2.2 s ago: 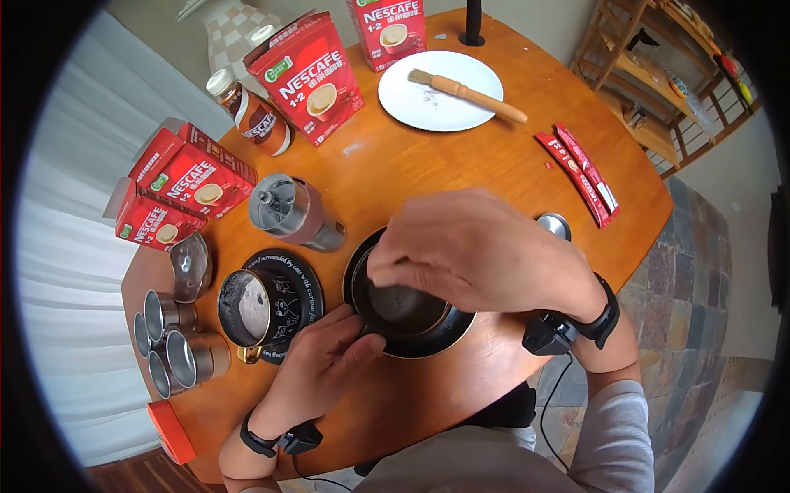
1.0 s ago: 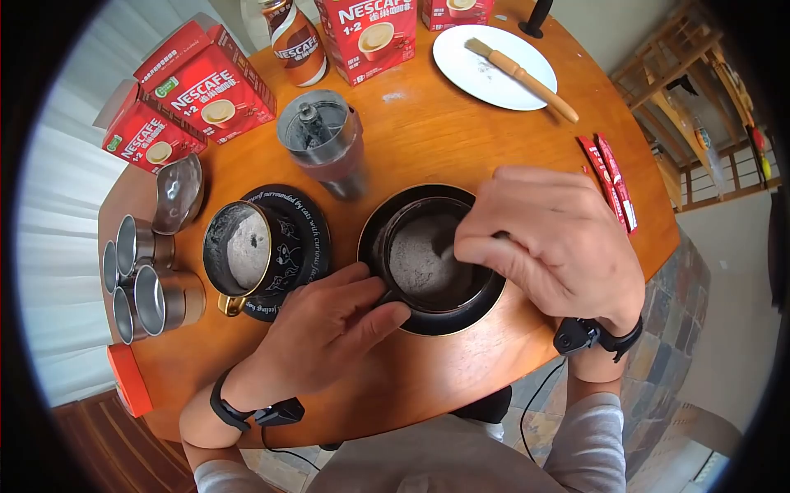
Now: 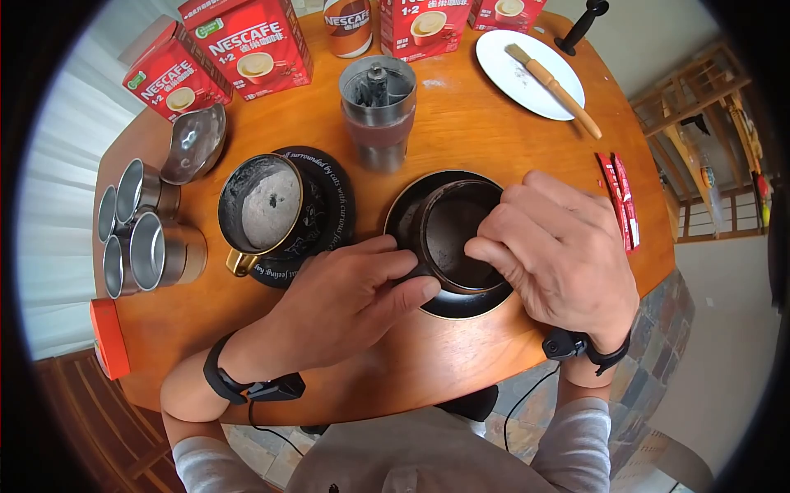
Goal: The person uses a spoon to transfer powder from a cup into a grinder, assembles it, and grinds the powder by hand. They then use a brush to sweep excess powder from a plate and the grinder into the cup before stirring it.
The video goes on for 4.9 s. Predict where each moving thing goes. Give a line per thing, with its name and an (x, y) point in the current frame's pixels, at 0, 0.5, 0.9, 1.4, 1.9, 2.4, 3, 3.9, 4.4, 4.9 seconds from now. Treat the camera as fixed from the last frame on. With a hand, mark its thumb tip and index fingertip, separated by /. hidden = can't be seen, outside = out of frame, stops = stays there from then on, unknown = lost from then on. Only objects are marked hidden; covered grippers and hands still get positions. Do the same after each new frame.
small dark metal spoon: hidden hidden (473, 239) (493, 222) (480, 216) (467, 204) (470, 224) (477, 201) (485, 202) (476, 220)
left hand: (420, 289)/(409, 283) (422, 290)/(409, 283) (422, 290)/(407, 283) (426, 290)/(398, 289) (425, 291)/(398, 291) (428, 289)/(404, 290) (430, 286)/(393, 292) stops
right hand: (469, 259)/(499, 239) (470, 254)/(501, 234) (470, 254)/(501, 236) (485, 217)/(505, 208) (484, 207)/(496, 207) (493, 187)/(498, 204) (497, 181)/(495, 203) (495, 185)/(492, 201) (500, 185)/(494, 193) (497, 205)/(491, 210)

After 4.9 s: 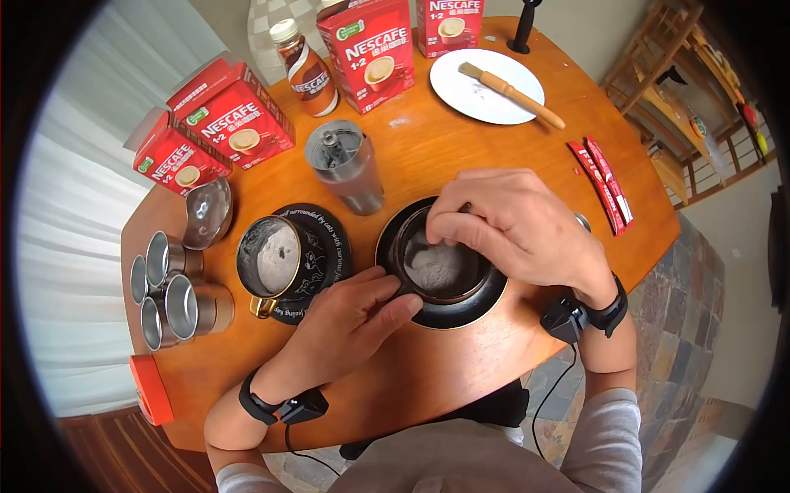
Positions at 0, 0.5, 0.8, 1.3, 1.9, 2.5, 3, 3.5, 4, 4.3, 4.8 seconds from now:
small dark metal spoon: (431, 239) (435, 226) (435, 228) (432, 222) (429, 229) (431, 229) (448, 235) (442, 238) (445, 244) (440, 235) hidden
right hand: (443, 222)/(445, 227) (442, 217)/(443, 217) (444, 221)/(443, 220) (444, 216)/(444, 217) (442, 219)/(440, 221) (443, 228)/(444, 226) (453, 226)/(460, 224) (451, 227)/(459, 225) (447, 238)/(463, 228) (441, 240)/(459, 229) (430, 265)/(446, 257)

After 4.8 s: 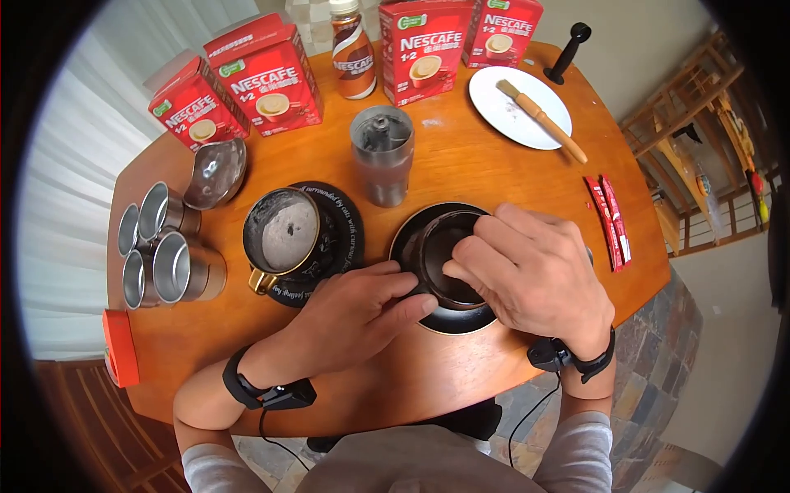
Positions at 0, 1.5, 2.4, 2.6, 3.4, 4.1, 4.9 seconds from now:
small dark metal spoon: hidden (465, 241) (460, 247) (458, 247) (467, 248) (470, 266) (465, 246)
right hand: (456, 268)/(475, 264) (465, 249)/(480, 237) (467, 251)/(476, 242) (465, 251)/(473, 242) (480, 230)/(486, 241) (472, 235)/(483, 245) (477, 227)/(484, 237)

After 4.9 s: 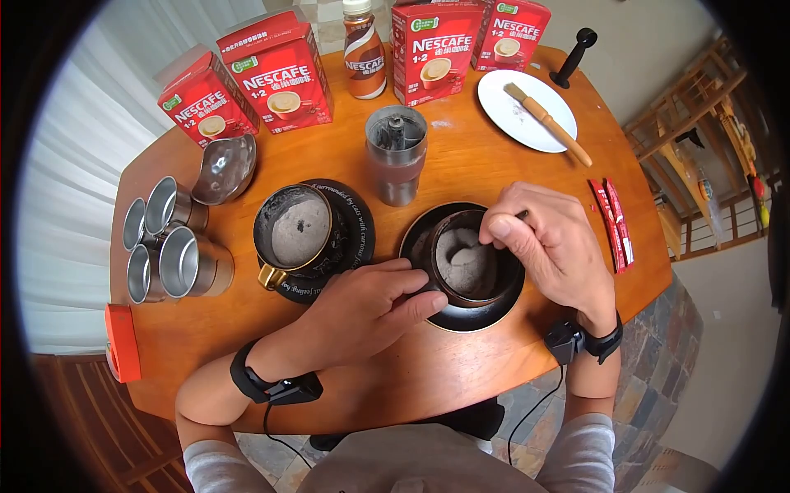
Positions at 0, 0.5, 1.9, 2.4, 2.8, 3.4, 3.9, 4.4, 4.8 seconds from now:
small dark metal spoon: (476, 244) (473, 243) (466, 250) (464, 239) (466, 258) (464, 239) (466, 258) (468, 248) (471, 242)
right hand: (489, 226)/(495, 235) (484, 228)/(486, 235) (479, 241)/(477, 240) (478, 236)/(477, 236) (477, 243)/(475, 244) (479, 232)/(477, 233) (478, 242)/(476, 244) (481, 234)/(480, 236) (483, 233)/(482, 235)

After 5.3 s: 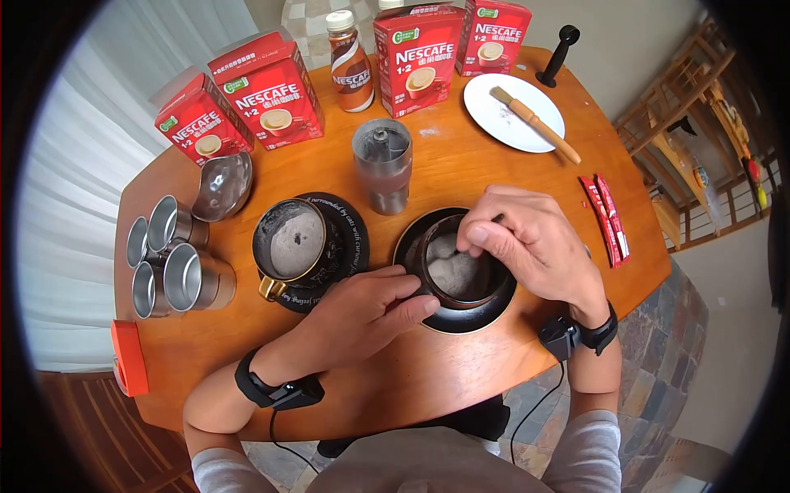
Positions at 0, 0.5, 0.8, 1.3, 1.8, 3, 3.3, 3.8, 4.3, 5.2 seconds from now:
right hand: (469, 233)/(470, 239) (467, 232)/(471, 240) (465, 235)/(470, 242) (466, 232)/(471, 238) (469, 230)/(470, 238) (476, 233)/(474, 238) (478, 231)/(479, 234) (480, 225)/(483, 231) (475, 247)/(475, 247) (480, 248)/(490, 240)

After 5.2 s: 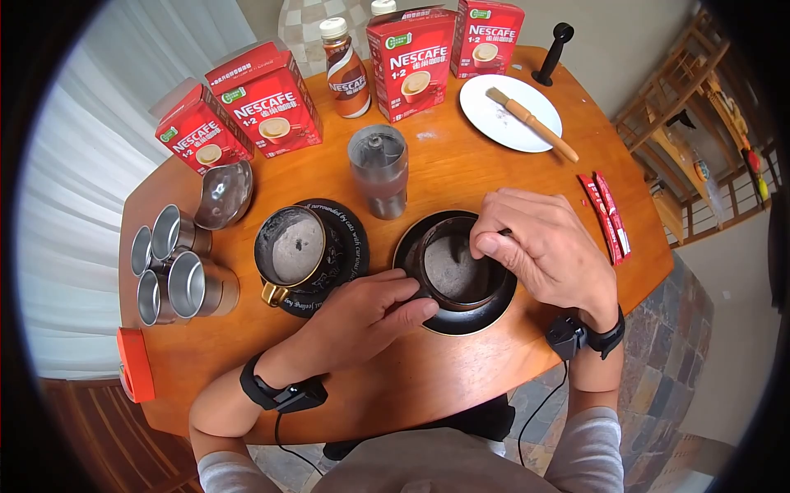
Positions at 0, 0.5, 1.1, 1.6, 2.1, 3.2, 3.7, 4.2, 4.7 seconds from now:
small dark metal spoon: (469, 251) (464, 249) (473, 263) (473, 260) (474, 255) (464, 236) (479, 241) (485, 246) (471, 232)
left hand: (432, 311)/(408, 315) (433, 311)/(409, 315) (433, 310)/(407, 314) (433, 310)/(408, 315) (432, 310)/(409, 315) (429, 313)/(403, 316) (428, 321)/(413, 312) (433, 319)/(423, 308) (431, 312)/(407, 313)
right hand: (476, 250)/(486, 242) (468, 247)/(481, 241) (465, 248)/(486, 245) (469, 244)/(482, 235) (467, 247)/(482, 240) (463, 238)/(471, 234) (457, 251)/(464, 245) (466, 253)/(475, 247) (483, 213)/(487, 225)

